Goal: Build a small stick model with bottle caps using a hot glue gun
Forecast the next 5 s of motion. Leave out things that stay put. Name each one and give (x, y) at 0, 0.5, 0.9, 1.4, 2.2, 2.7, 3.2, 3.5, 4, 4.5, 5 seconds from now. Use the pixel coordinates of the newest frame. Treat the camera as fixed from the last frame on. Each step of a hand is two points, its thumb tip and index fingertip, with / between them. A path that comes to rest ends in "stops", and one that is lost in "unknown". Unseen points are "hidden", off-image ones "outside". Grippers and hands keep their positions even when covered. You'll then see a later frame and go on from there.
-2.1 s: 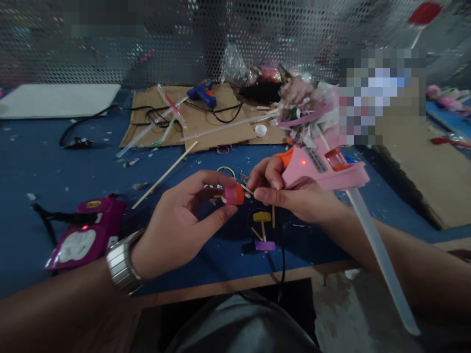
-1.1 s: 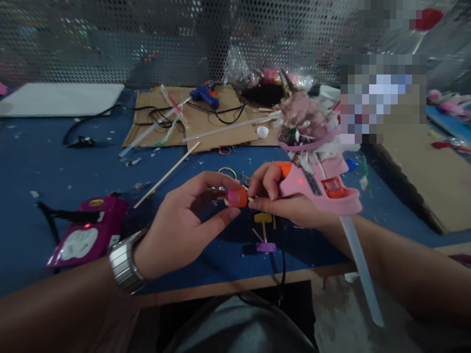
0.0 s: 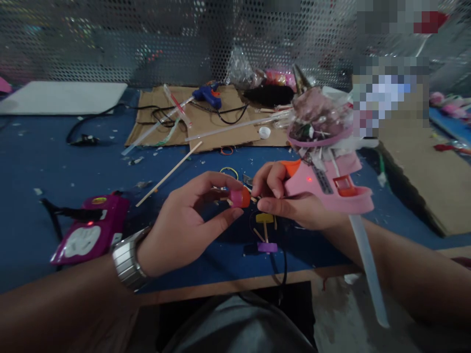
pink hot glue gun: (322, 180) (314, 174) (309, 174) (310, 172) (322, 160) (329, 159) (328, 169) (328, 169) (325, 171) stops
short wooden stick: (254, 199) (254, 199) (254, 199) (254, 198) (256, 193) (252, 188) stops
left hand: (243, 209)/(240, 189) (243, 209)/(241, 191) (243, 210)/(243, 190) (245, 210)/(242, 189) (252, 211)/(238, 193) (246, 198)/(239, 190) stops
right hand: (252, 210)/(282, 202) (249, 206)/(279, 200) (249, 206)/(277, 199) (250, 204)/(279, 197) (256, 197)/(283, 193) (254, 200)/(281, 192) (246, 208)/(279, 193) (246, 207)/(278, 192) stops

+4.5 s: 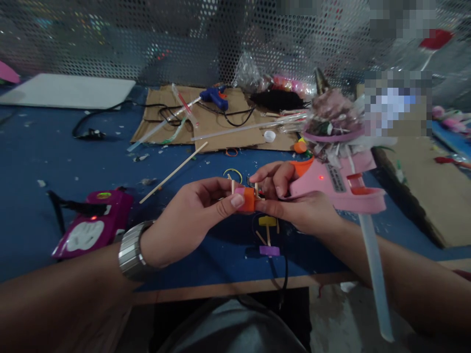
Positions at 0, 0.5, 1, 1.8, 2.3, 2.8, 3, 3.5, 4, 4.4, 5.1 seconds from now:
pink hot glue gun: (335, 177) (334, 178) (334, 180) (340, 170) (341, 164) (305, 166) (316, 180) (304, 184) (311, 166) (318, 150) (315, 172)
short wooden stick: (257, 190) (257, 190) (256, 189) (258, 196) (263, 193) (257, 192) (260, 198) (259, 197) (257, 195) (266, 187) hidden
left hand: (255, 202)/(245, 194) (255, 202)/(246, 195) (258, 203)/(244, 194) (251, 196)/(244, 194) (243, 198)/(244, 188) (247, 202)/(239, 185) (254, 207)/(240, 188) (259, 221)/(243, 193) (256, 219)/(249, 199) (249, 209)/(242, 189) (251, 206)/(242, 189)
right hand: (251, 206)/(283, 198) (252, 206)/(282, 197) (251, 207)/(282, 200) (259, 194)/(273, 191) (263, 187)/(273, 183) (255, 196)/(277, 196) (253, 208)/(282, 203) (254, 203)/(276, 203) (256, 194)/(280, 194) (261, 178)/(285, 182) (249, 210)/(284, 200)

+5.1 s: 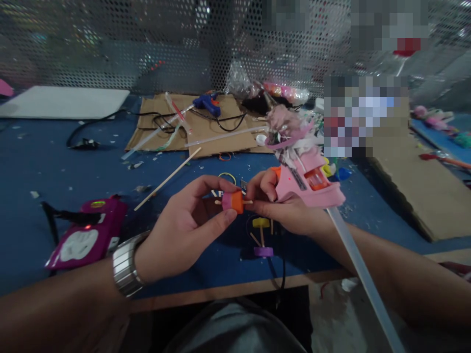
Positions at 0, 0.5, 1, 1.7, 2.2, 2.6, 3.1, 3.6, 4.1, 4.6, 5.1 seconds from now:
pink hot glue gun: (300, 175) (303, 172) (320, 147) (304, 182) (307, 183) (308, 182) (306, 173) (300, 179) (302, 181) (310, 169) (306, 182)
pink and orange bottle caps on a stick axle: (233, 202) (232, 204) (228, 202) (230, 203) (230, 202) (231, 202) (225, 195) (230, 200) (232, 203) (228, 200) (232, 202)
left hand: (242, 209)/(233, 193) (239, 211)/(233, 195) (233, 212)/(231, 194) (237, 211)/(233, 195) (237, 209)/(231, 193) (239, 210)/(231, 193) (233, 198)/(228, 186) (239, 208)/(232, 193) (238, 212)/(235, 192) (232, 208)/(229, 191) (241, 211)/(231, 194)
right hand: (239, 213)/(274, 202) (251, 206)/(277, 205) (259, 179)/(281, 183) (243, 211)/(273, 206) (244, 206)/(273, 205) (244, 204)/(274, 203) (245, 195)/(275, 198) (246, 199)/(272, 205) (246, 200)/(275, 205) (253, 189)/(279, 199) (241, 204)/(274, 204)

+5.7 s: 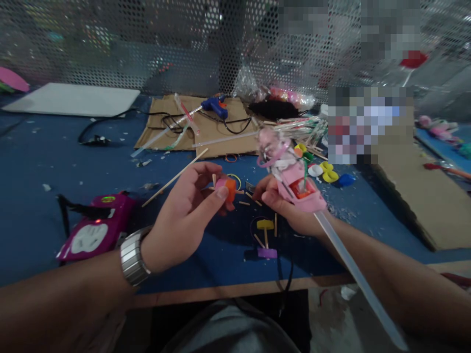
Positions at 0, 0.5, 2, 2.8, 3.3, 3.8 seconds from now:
pink hot glue gun: (289, 176) (268, 184) (275, 179) (296, 183) (291, 183) (289, 183)
pink and orange bottle caps on a stick axle: (226, 189) (220, 194) (234, 230) (206, 175) stops
left hand: (233, 185)/(223, 176) (226, 190)/(215, 187) (240, 244)/(233, 226) (215, 184)/(198, 172) stops
right hand: (258, 195)/(270, 204) (252, 207)/(250, 210) (263, 202)/(246, 208) (295, 218)/(288, 238) (286, 213)/(286, 232) (284, 214)/(285, 234)

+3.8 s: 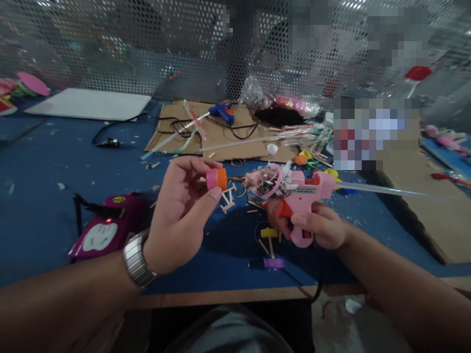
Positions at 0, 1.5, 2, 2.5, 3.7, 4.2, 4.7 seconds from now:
left hand: (223, 189)/(208, 176) (225, 188)/(207, 174) (222, 187)/(206, 173) (226, 187)/(208, 172) (224, 182)/(216, 165) (224, 181)/(215, 167) (228, 180)/(216, 168)

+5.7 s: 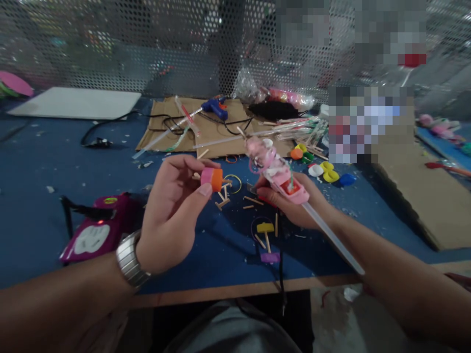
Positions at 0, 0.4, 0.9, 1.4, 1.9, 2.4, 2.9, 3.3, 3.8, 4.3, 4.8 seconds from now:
pink hot glue gun: (278, 174) (263, 194) (252, 204) (248, 208) (326, 150) (316, 160) (309, 161) (311, 166) (313, 167) (311, 169) (311, 175)
pink and orange bottle caps on a stick axle: (212, 179) (219, 222) (240, 265) (265, 314) (235, 202) (243, 204) (246, 206) stops
short wooden stick: (248, 207) hidden hidden hidden (278, 179) (268, 195) (266, 196) (264, 198) (263, 200) (260, 201) (259, 202)
left hand: (216, 183)/(204, 172) (209, 234)/(196, 214) unknown
right hand: (255, 191)/(260, 192) (252, 203)/(269, 206) (252, 198)/(254, 201) (253, 205)/(252, 207) (276, 175)/(270, 178) (267, 194)/(264, 193) (262, 196)/(261, 195) (259, 195)/(255, 192) (258, 196)/(255, 193) (255, 197)/(251, 193) (253, 199)/(251, 194)

